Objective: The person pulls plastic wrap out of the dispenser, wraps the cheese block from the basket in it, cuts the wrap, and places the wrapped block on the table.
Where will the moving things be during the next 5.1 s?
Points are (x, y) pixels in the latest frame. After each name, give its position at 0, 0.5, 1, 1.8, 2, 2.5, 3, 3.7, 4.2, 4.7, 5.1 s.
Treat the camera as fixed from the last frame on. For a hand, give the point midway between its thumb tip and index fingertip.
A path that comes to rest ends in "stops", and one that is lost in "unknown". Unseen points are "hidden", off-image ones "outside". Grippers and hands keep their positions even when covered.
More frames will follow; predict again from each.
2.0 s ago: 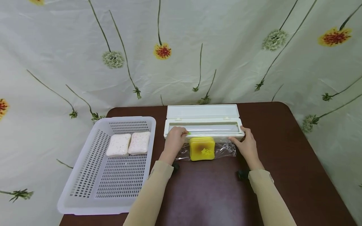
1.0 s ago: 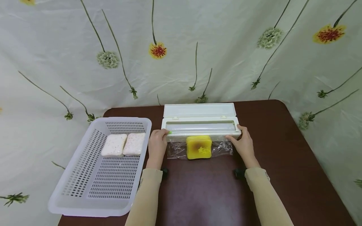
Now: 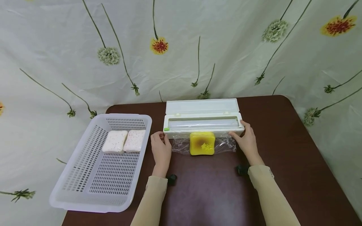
yellow cheese block in plastic wrap: (203, 144) (203, 144) (203, 144) (202, 144) (202, 144) (202, 143) (202, 143) (203, 148) (205, 162) (207, 169) (206, 167)
left hand: (159, 134) (165, 136) (170, 137) (171, 142) (170, 143) (171, 143) (171, 143) (171, 146) (172, 161) (174, 168) (174, 166)
right hand: (229, 127) (232, 129) (225, 135) (223, 140) (224, 140) (223, 139) (220, 141) (224, 138) (229, 154) (230, 159) (229, 158)

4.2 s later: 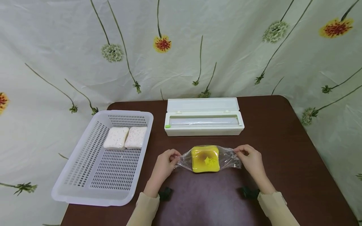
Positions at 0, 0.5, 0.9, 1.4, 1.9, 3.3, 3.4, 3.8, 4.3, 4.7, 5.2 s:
left hand: (173, 158) (175, 164) (175, 162) (175, 159) (177, 157) (187, 159) (187, 159) (189, 157) (194, 163) (197, 168) (197, 168)
right hand: (229, 151) (230, 156) (229, 155) (228, 151) (222, 153) (200, 162) (199, 163) (199, 166) (199, 167) (200, 166) (202, 166)

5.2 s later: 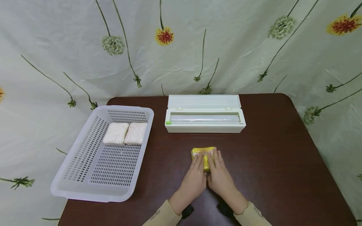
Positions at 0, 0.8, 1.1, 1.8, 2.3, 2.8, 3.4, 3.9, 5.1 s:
yellow cheese block in plastic wrap: (204, 159) (205, 159) (205, 159) (207, 158) (208, 167) (207, 166) (207, 165) (213, 159) (275, 139)
left hand: (197, 166) (193, 167) (189, 165) (195, 159) (194, 156) (193, 161) (192, 165) (196, 159) (188, 157)
right hand: (202, 163) (203, 163) (206, 163) (207, 157) (203, 159) (203, 157) (203, 164) (212, 158) (274, 138)

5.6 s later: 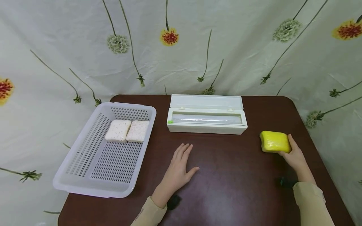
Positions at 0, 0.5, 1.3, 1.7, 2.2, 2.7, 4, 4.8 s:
yellow cheese block in plastic wrap: (275, 142) (274, 143) (278, 151) stops
left hand: (188, 156) (187, 158) (186, 155) (185, 146) (175, 125) (170, 120) (171, 121) (171, 114)
right hand: (277, 142) (277, 144) (231, 146) (217, 147) (224, 129) (226, 121) (227, 119) (222, 117)

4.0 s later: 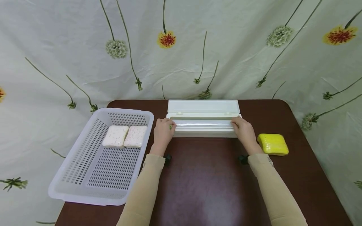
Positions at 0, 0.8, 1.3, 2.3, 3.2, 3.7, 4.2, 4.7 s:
clear plastic wrap sheet: (204, 126) (202, 124) (203, 121) (205, 112) (209, 97) (211, 94) (212, 111) (213, 136)
left hand: (168, 125) (169, 118) (168, 116) (164, 101) (158, 80) (156, 80) (154, 99) (156, 145)
right hand: (224, 122) (219, 121) (221, 119) (230, 101) (251, 74) (260, 70) (267, 97) (267, 146)

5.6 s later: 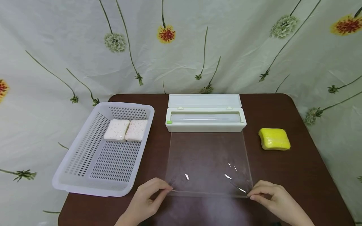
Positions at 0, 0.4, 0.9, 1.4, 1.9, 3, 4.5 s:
left hand: (164, 191) (167, 197) (168, 197) (168, 195) (169, 195) (112, 132) (108, 129)
right hand: (242, 198) (234, 199) (230, 197) (229, 195) (229, 195) (227, 197) (227, 198)

